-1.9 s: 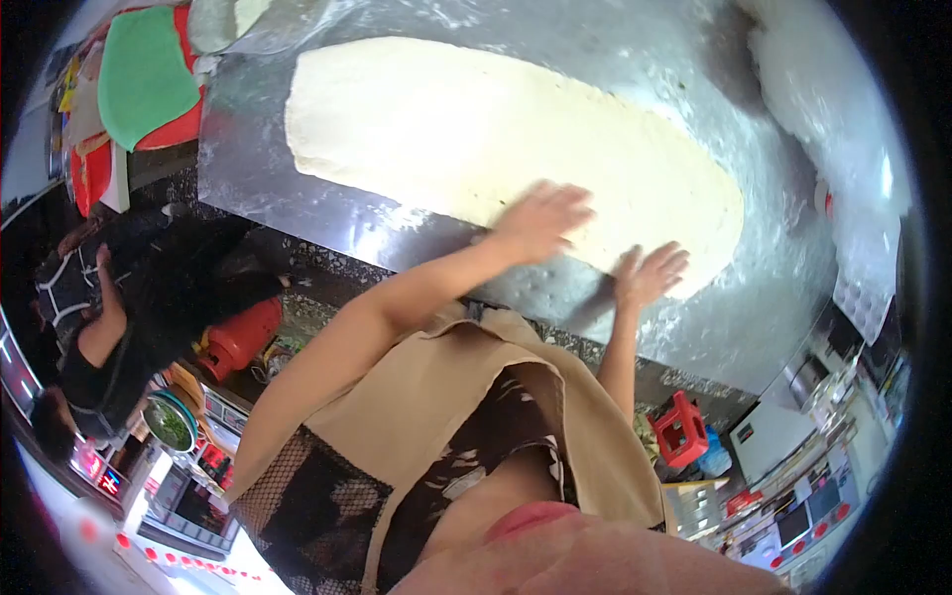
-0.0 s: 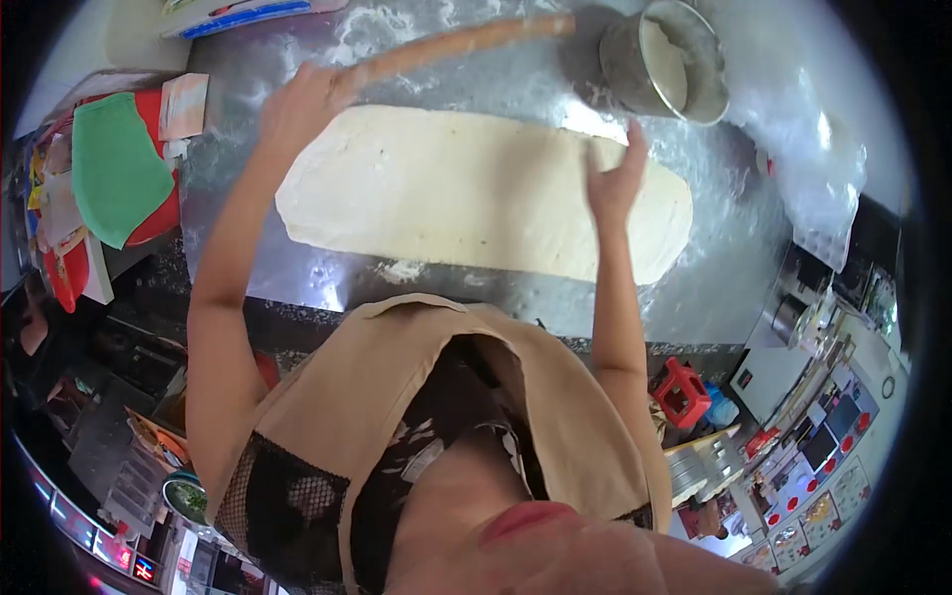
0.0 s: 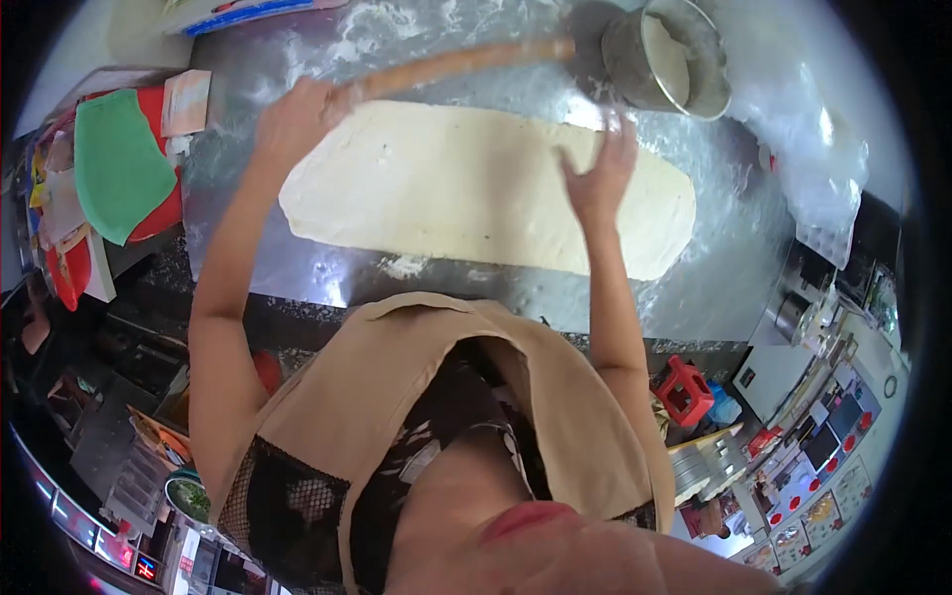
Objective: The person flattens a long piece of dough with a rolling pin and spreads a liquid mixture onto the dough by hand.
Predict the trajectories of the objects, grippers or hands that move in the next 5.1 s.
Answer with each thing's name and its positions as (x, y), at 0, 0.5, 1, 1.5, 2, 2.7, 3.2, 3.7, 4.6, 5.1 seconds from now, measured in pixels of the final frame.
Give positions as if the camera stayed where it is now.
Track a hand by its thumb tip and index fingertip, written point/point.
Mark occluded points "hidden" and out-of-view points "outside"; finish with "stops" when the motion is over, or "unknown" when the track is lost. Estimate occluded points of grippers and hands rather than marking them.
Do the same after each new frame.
wooden rolling pin: (443, 64) (426, 160) (439, 148) (537, 212) (472, 206) (355, 179) (283, 165) (250, 168) (218, 166) (339, 169)
left hand: (346, 101)/(329, 94) (365, 158)/(355, 123) (364, 157)/(362, 127) (530, 281)/(511, 257) (514, 246)/(477, 233) (335, 222)/(299, 221) (233, 224)/(202, 233) (212, 221)/(184, 239) (188, 206)/(165, 231) (356, 202)/(313, 194)
right hand: (565, 142)/(606, 111) (497, 167)/(518, 143) (495, 167)/(514, 141) (557, 179)/(540, 144) (451, 169)/(427, 141) (320, 131)/(291, 105) (237, 107)/(212, 85) (209, 114)/(184, 95) (178, 115)/(161, 86) (305, 138)/(291, 115)

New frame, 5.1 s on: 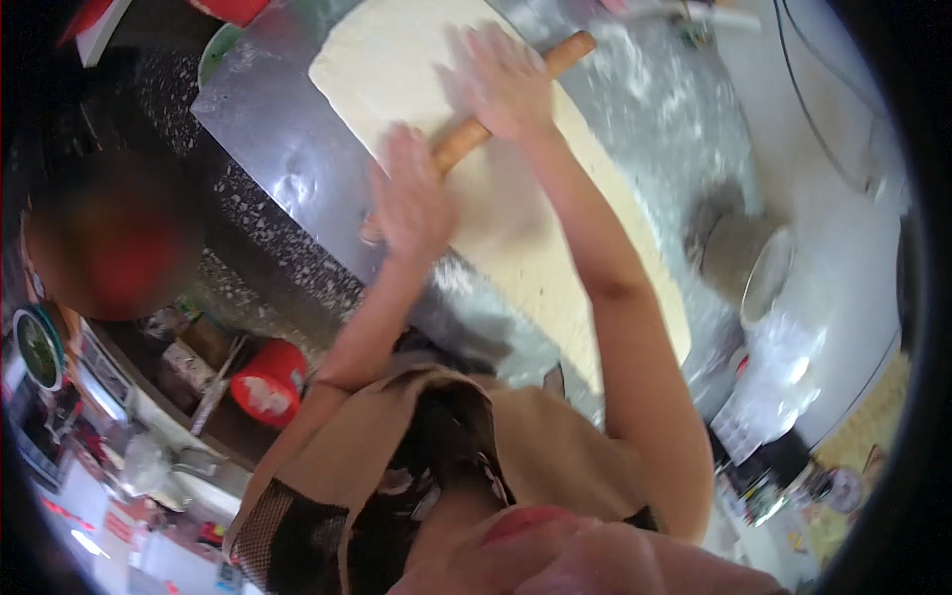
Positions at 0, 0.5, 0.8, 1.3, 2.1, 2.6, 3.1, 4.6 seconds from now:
wooden rolling pin: (470, 134) (562, 234) (614, 249) (613, 307) (619, 341) (634, 368) (641, 375) (654, 389)
left hand: (451, 177)/(420, 133) (544, 296)/(537, 254) (563, 279)/(548, 242) (638, 285)/(666, 271) (643, 346)/(662, 344) (675, 339)/(686, 342) (681, 360)/(690, 362) (676, 365)/(695, 366)
right hand: (465, 74)/(473, 40) (566, 249)/(580, 220) (579, 204)/(604, 172) (603, 304)/(638, 296) (553, 363)/(566, 375) (594, 403)/(595, 415) (604, 415)/(604, 420) (619, 402)/(623, 421)

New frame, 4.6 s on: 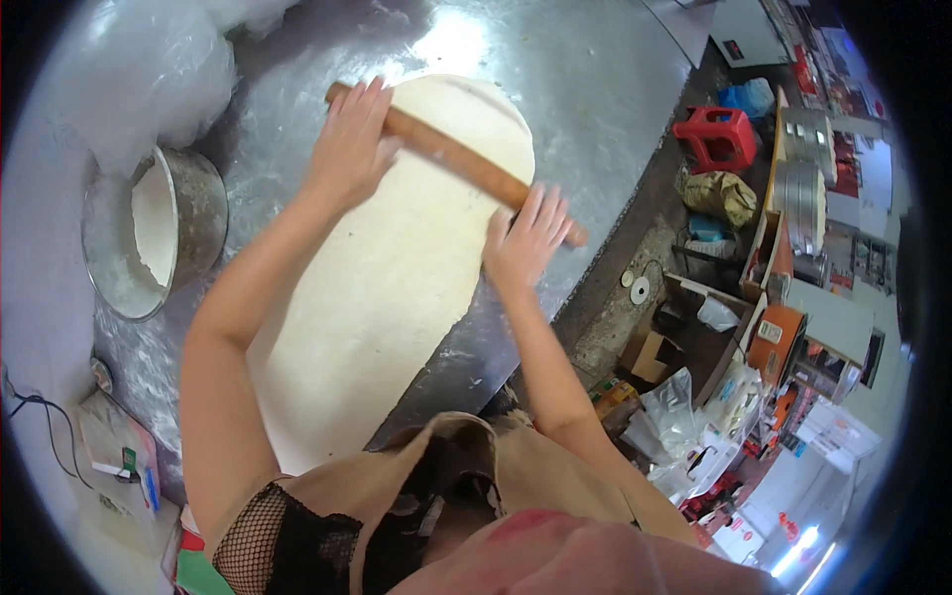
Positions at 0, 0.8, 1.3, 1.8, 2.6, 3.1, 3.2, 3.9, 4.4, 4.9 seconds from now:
wooden rolling pin: (458, 159) (421, 200) (336, 180) (403, 225) (297, 386) (289, 387) (289, 384) (340, 436) (210, 441) (255, 483)
left hand: (396, 137)/(387, 91) (329, 261)/(322, 227) (249, 229)/(213, 231) (294, 253)/(250, 248) (283, 437)/(258, 433) (299, 439)/(268, 430) (253, 427)/(225, 416) (316, 478)/(305, 469) (178, 459)/(165, 454) (205, 491)/(190, 490)
right hand: (495, 218)/(538, 190) (510, 175)/(507, 140) (330, 53)/(317, 7) (411, 82)/(398, 42) (352, 308)/(331, 285) (331, 328)/(308, 306) (303, 289)/(301, 273) (392, 368)/(368, 359) (153, 390)/(135, 359) (218, 431)/(200, 409)

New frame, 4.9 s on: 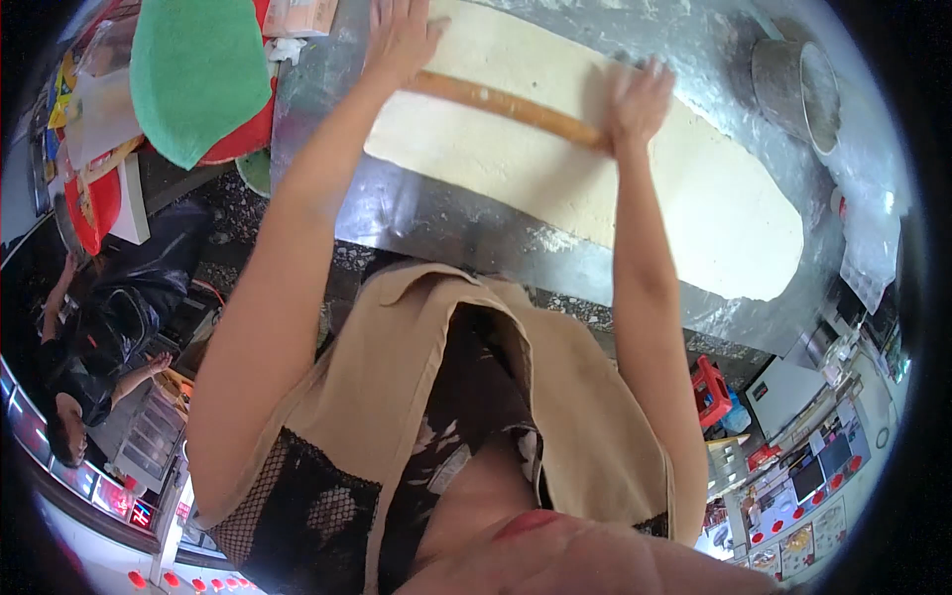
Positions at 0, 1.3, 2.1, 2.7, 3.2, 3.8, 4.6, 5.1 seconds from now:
wooden rolling pin: (503, 104) (657, 247) (673, 178) (680, 104) (598, 130) (500, 96) (588, 167) (522, 161)
left hand: (427, 10)/outside (627, 194)/(633, 156) (628, 182)/(633, 148) (655, 30)/(657, 1) (505, 107)/(517, 83) (410, 89)/(408, 56) (548, 265)/(552, 220) (468, 240)/(445, 218)
right hand: (613, 75)/(642, 62) (707, 231)/(729, 217) (738, 163)/(748, 154) (729, 91)/(740, 76) (647, 169)/(672, 153) (549, 136)/(582, 117) (636, 96)/(622, 73) (535, 134)/(522, 96)

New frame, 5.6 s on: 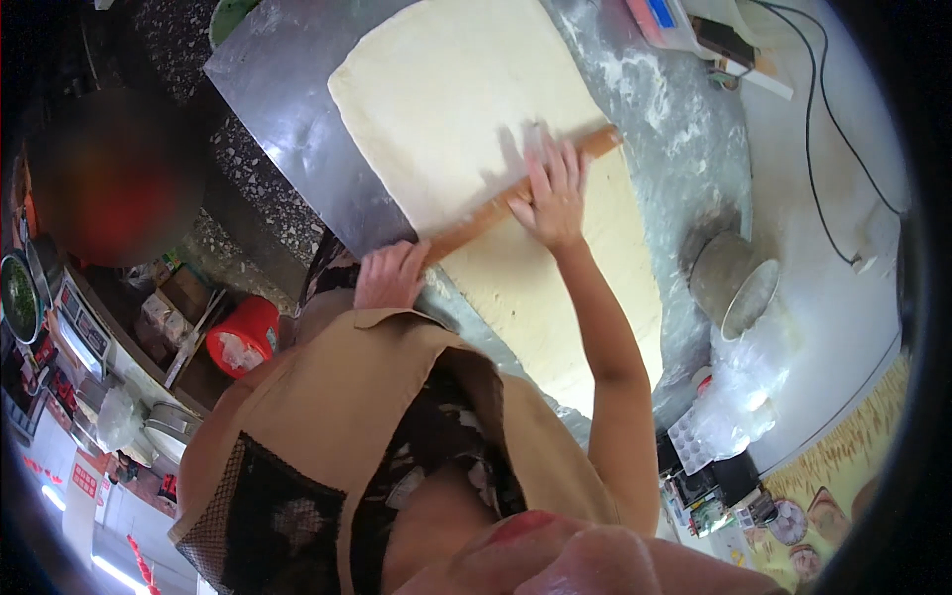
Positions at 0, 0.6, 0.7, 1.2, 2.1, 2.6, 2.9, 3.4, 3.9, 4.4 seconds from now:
wooden rolling pin: (498, 208) (441, 63) (432, 56) (409, 39) (425, 0) (560, 328) (579, 368) (593, 369) (600, 374) (608, 382)
left hand: (422, 279)/(425, 245) (383, 152)/(372, 107) (365, 114)/(354, 69) (369, 128)/(358, 83) (276, 52)/(285, 17) (577, 276)/(611, 289) (620, 368)/(638, 373) (618, 327)/(635, 331) (621, 356)/(632, 362) (626, 364)/(637, 369)
right hand: (508, 194)/(527, 149) (453, 59)/(467, 19) outside (431, 7)/outside (371, 19)/outside (510, 342)/(524, 360) (550, 403)/(553, 419) (537, 383)/(537, 389) (547, 385)/(552, 395) (577, 406)/(570, 405)

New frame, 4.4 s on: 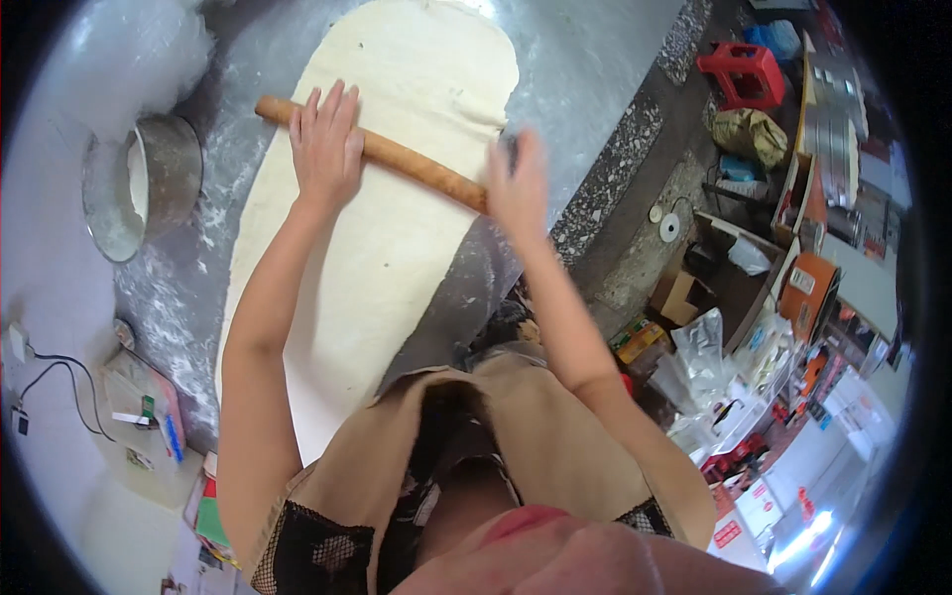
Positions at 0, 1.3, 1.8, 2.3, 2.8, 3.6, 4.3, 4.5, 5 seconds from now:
wooden rolling pin: (394, 155) (368, 188) (368, 188) (368, 188) (368, 188) (372, 169) (388, 158) (429, 82) (460, 38)
long sheet of dough: (372, 216) (342, 283) (355, 301) (352, 285) (325, 281) (323, 263) (373, 192) stops
left hand: (357, 133)/(356, 94) (319, 202)/(289, 180) (295, 202)/(279, 186) (337, 171)/(329, 159) (355, 196)/(353, 187) (432, 56)/(426, 56) (346, 148)/(345, 111) (415, 6)/outside outside
right hand: (490, 148)/(513, 131) (326, 267)/(317, 254) (199, 163)/(197, 167) (400, 40)/(389, 46) (451, 88)/(451, 52) (452, 218)/(477, 148) (473, 203)/(482, 174) (543, 114)/(562, 94) (582, 78)/(602, 63)

